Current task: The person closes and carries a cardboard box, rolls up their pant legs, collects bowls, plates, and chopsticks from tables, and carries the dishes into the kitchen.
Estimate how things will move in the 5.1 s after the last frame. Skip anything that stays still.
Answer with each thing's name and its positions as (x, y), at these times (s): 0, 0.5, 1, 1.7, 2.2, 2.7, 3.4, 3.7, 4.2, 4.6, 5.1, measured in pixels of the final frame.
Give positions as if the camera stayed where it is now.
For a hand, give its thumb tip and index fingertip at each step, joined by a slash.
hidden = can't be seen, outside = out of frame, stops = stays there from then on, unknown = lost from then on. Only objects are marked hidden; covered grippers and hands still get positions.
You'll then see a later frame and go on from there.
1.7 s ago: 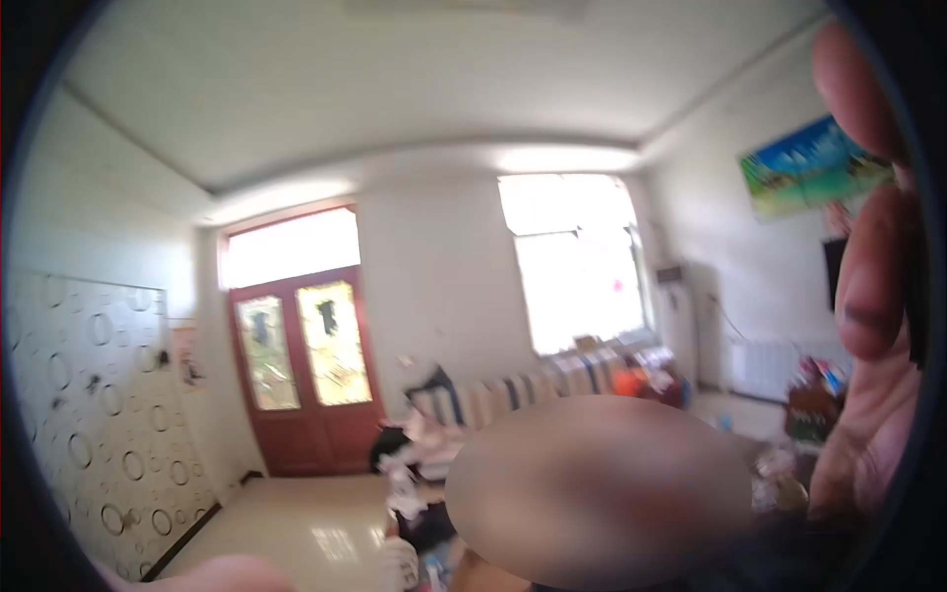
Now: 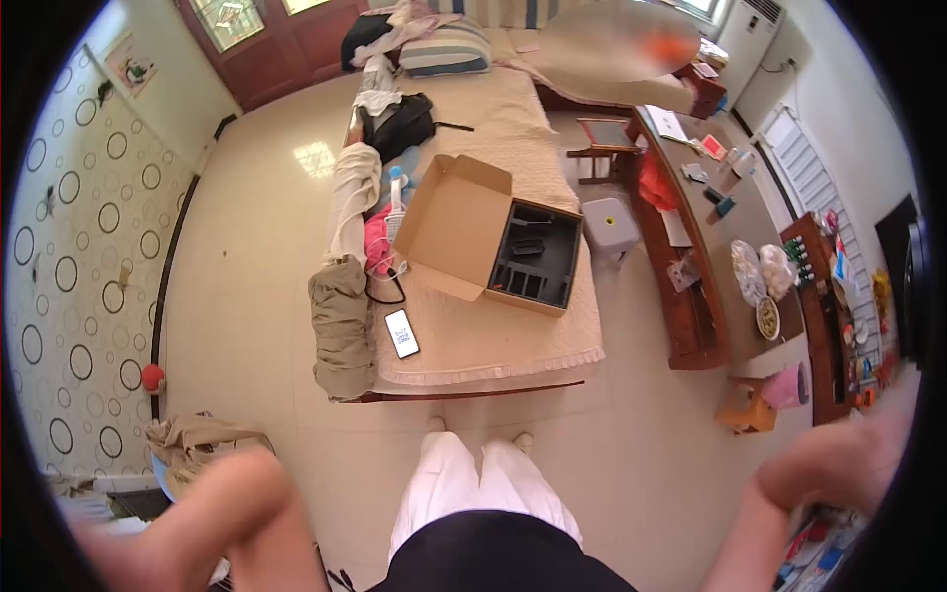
brown cardboard box: (496, 244) (496, 244) (496, 244) (495, 244) (484, 262) (511, 262) (547, 291) (530, 257) (540, 280) (545, 307) (536, 291)
small orange item: hidden (494, 283) (494, 283) (487, 300) (482, 313) (508, 304) (544, 290) (560, 284) hidden hidden hidden

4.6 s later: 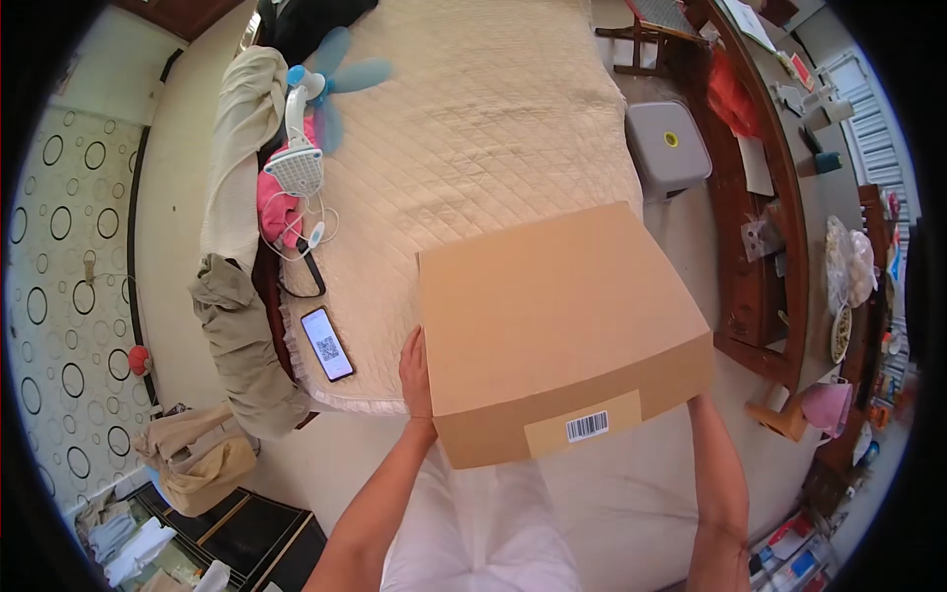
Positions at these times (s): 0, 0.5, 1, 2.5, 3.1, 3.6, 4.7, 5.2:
brown cardboard box: (559, 329) (545, 310) (540, 310) (554, 394) outside outside hidden hidden
left hand: (446, 354)/(436, 330) (467, 343)/(454, 333) (456, 346)/(432, 342) (427, 379)/(436, 382) outside/(605, 553) outside unknown
right hand: (689, 333)/(684, 326) (636, 314)/(657, 284) (632, 302)/(645, 286) (639, 423)/(631, 404) outside outside (821, 558)/(818, 551) unknown

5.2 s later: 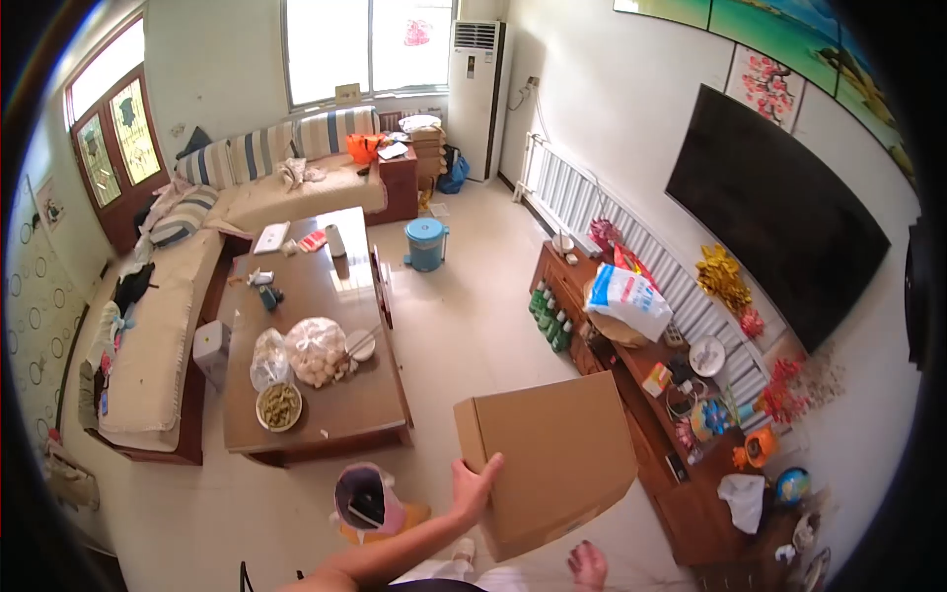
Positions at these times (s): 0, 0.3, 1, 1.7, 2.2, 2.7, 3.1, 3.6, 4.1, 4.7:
brown cardboard box: (550, 459) (575, 369) (515, 199) (488, 148) (468, 132) (452, 117) (444, 114) (412, 123) stops
white and maroon rice bag: (420, 123) (420, 123) (420, 123) (420, 123) (420, 123) (415, 120) (419, 89) (424, 111) stops
left hand: (501, 459)/(471, 460) (553, 362)/(526, 378) (511, 115)/(517, 116) (470, 67)/(480, 68) (424, 112)/(427, 116) (419, 124)/(420, 129) (422, 91)/(422, 93) (429, 118)/(431, 122) (397, 135)/(394, 141) (392, 121)/(393, 120)
right hand: (587, 548)/(584, 544) (589, 408)/(571, 412) (536, 199)/(535, 204) (501, 142)/(499, 150) (481, 131)/(484, 135) (464, 113)/(467, 115) (453, 109)/(452, 115) (447, 113)/(445, 120) (443, 112)/(444, 114) (403, 111)/(398, 111)

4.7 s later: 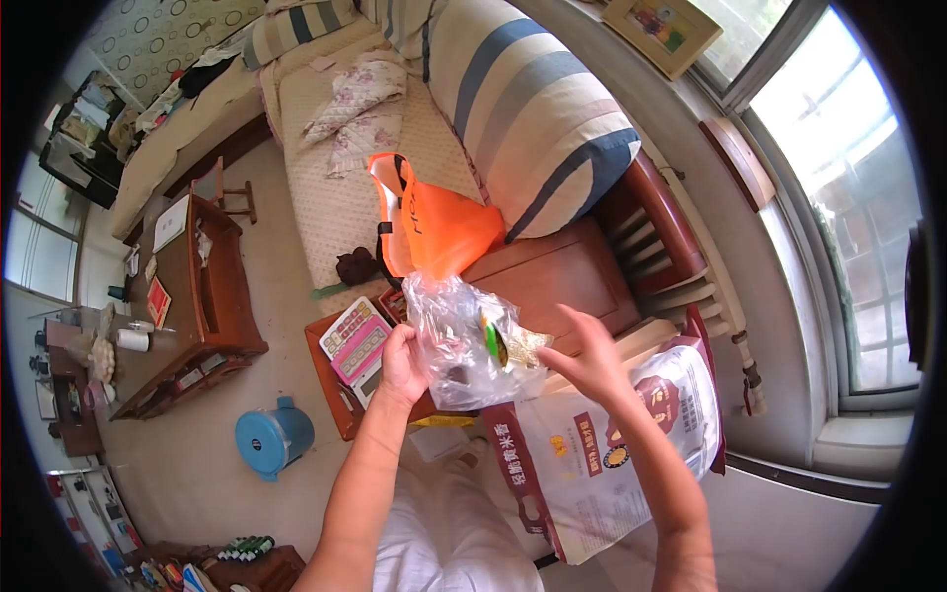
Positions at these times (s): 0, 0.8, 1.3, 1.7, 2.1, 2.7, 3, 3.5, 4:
clear plastic bag: (462, 343) (344, 399) (271, 435) (293, 457) (322, 482) (318, 477) (329, 475) (331, 477) (316, 503)
green snack packet: (493, 340) (510, 302) (524, 371) (476, 375) stops
white calculator: (360, 348) (360, 348) (360, 348) (360, 348) (364, 349) (564, 287) (571, 285) (539, 289) (539, 289)
flat pink case: (360, 349) (360, 349) (360, 349) (360, 349) (361, 347) (506, 288) (517, 291) (454, 294) (417, 307)
left hand: (413, 329)/(434, 326) (290, 446)/(291, 441) (233, 477)/(227, 467) (269, 508)/(269, 498) (281, 518)/(282, 507) (280, 508)/(281, 498) (297, 513)/(297, 505) (303, 514)/(303, 506) (280, 529)/(281, 522)
right hand: (547, 359)/(569, 311) (503, 314)/(508, 305) (528, 356)/(524, 353) (418, 361)/(432, 357) (387, 371)/(392, 361) (592, 314)/(590, 304) (596, 303)/(594, 304) (460, 316)/(461, 313) (366, 334)/(375, 332)

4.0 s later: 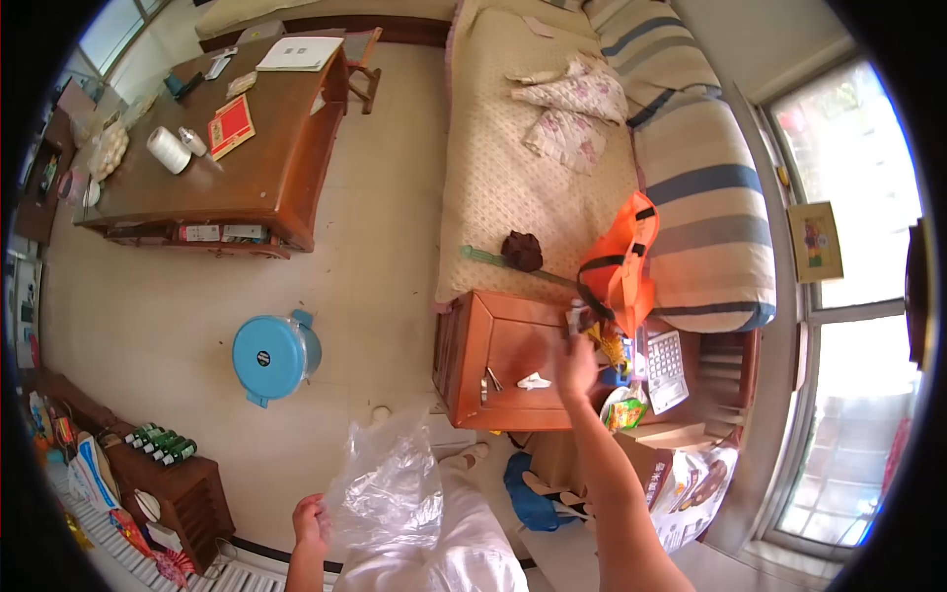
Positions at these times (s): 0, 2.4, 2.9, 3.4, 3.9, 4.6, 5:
clear plastic bag: (385, 485) (195, 506) (132, 437) (139, 460) (150, 398) (257, 342) (260, 356)
right hand: (564, 343)/(571, 345) (187, 502)/(192, 497) (124, 446)/(125, 437) (143, 491)/(145, 484) (143, 423)/(142, 416) (243, 375)/(244, 374) (233, 411)/(230, 401)

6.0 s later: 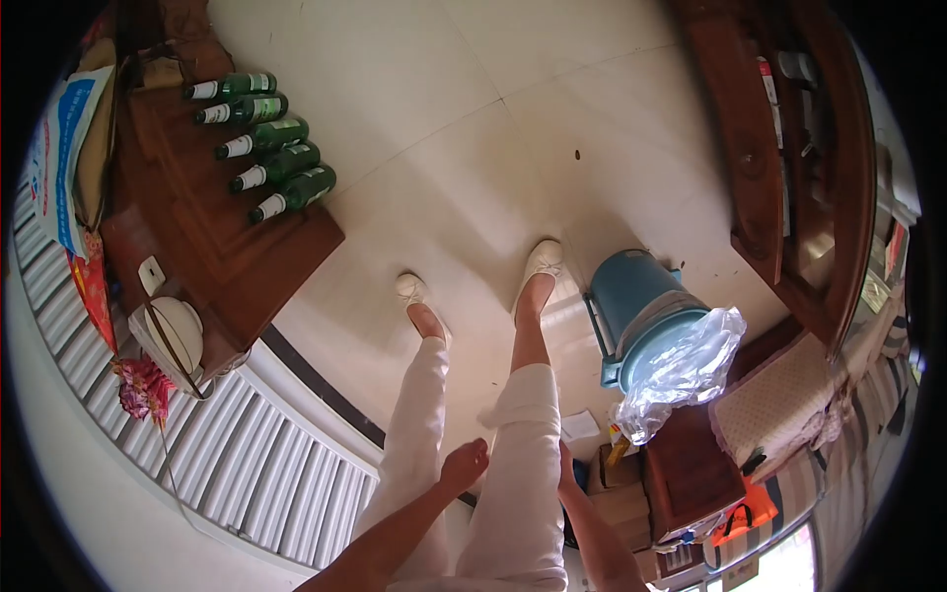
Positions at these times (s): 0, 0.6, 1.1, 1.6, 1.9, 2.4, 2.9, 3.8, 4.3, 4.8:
left hand: (486, 460)/(483, 456) (494, 425)/(490, 411) (476, 511)/(474, 484) (452, 490)/(446, 471) (489, 460)/(489, 441) (532, 439)/(547, 416) (494, 517)/(493, 504) (470, 527)/(473, 494) (481, 515)/(490, 499) (467, 550)/(475, 539)
right hand: (542, 445)/(538, 439) (573, 483)/(569, 476) (580, 483)/(577, 474) (575, 484)/(569, 474) (556, 437)/(568, 408) (551, 493)/(548, 472) (570, 524)/(570, 514) (578, 522)/(586, 488) (575, 508)/(574, 498) (554, 541)/(563, 521)

